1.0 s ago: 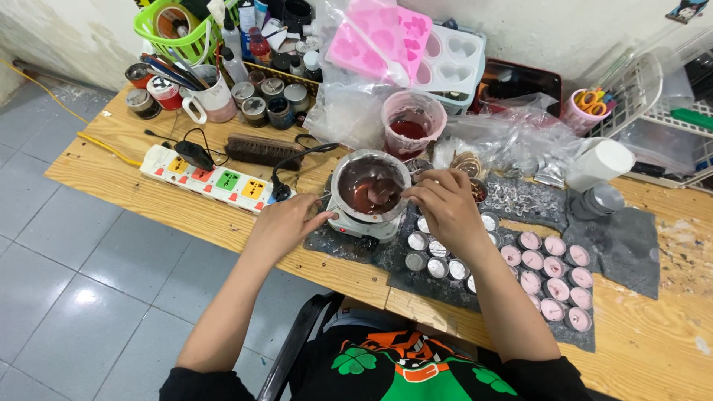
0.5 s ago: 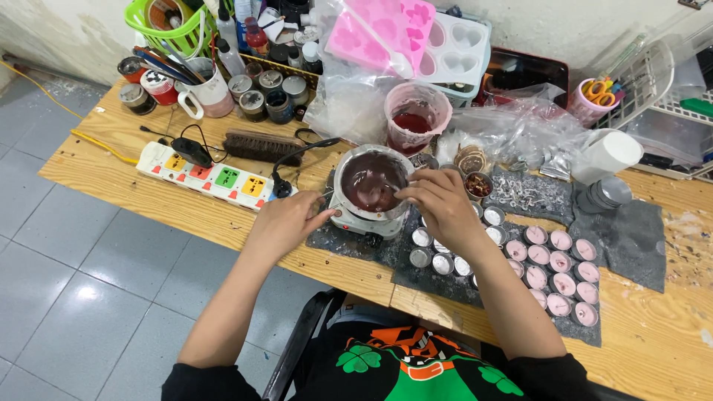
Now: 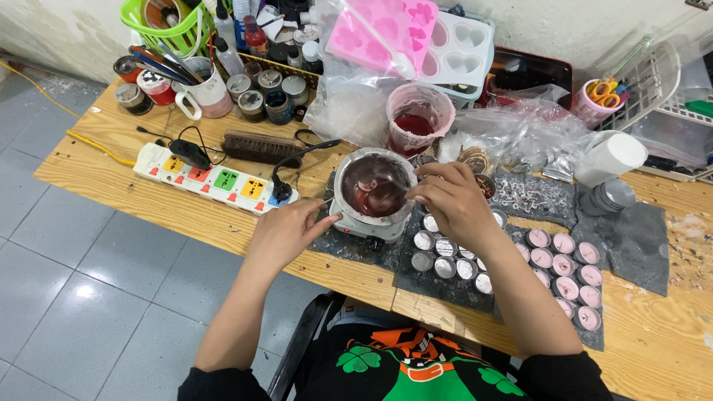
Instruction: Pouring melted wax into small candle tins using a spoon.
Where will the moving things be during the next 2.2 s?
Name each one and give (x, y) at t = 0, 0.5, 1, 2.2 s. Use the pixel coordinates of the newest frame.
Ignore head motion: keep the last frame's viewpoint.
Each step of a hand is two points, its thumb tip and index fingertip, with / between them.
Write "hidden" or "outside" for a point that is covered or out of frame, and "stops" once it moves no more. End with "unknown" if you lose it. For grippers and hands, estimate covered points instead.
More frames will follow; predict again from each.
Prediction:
metal spoon: (397, 196) (404, 172) (388, 191) (393, 199)
right hand: (416, 200)/(408, 197) (422, 189)/(420, 182) (402, 197)/(401, 189) (404, 201)/(403, 195)

